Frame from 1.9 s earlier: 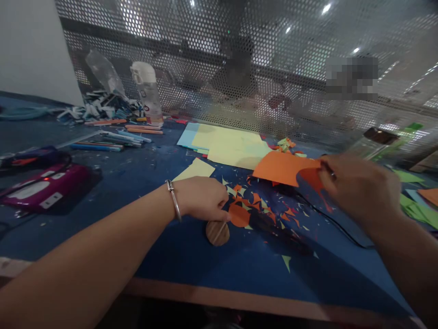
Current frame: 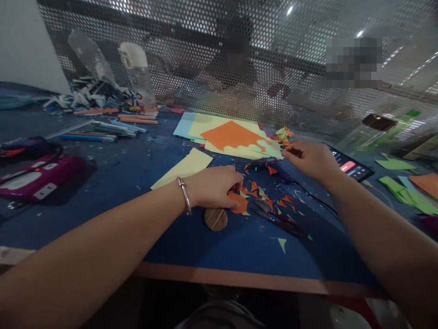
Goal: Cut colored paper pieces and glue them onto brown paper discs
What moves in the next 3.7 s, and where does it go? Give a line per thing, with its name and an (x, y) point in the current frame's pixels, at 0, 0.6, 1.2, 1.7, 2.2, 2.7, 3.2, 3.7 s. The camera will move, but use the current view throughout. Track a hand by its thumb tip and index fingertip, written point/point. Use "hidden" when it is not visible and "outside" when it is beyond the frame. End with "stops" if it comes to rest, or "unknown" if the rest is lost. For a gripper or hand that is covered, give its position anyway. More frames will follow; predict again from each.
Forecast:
orange paper sheet with scalloped edge: (231, 136) (231, 136) (231, 136) (231, 136) (231, 136) (231, 136) (227, 131) (241, 133)
light green paper sheet: (255, 147) (255, 147) (255, 147) (255, 147) (255, 147) (254, 147) (260, 137) (283, 127)
left hand: (242, 203)/(239, 190) (233, 203)/(227, 199) (222, 212)/(216, 201) (222, 177)/(216, 170) (220, 170)/(221, 162) (225, 175)/(225, 165) (227, 165)/(225, 161) (226, 161)/(229, 148)

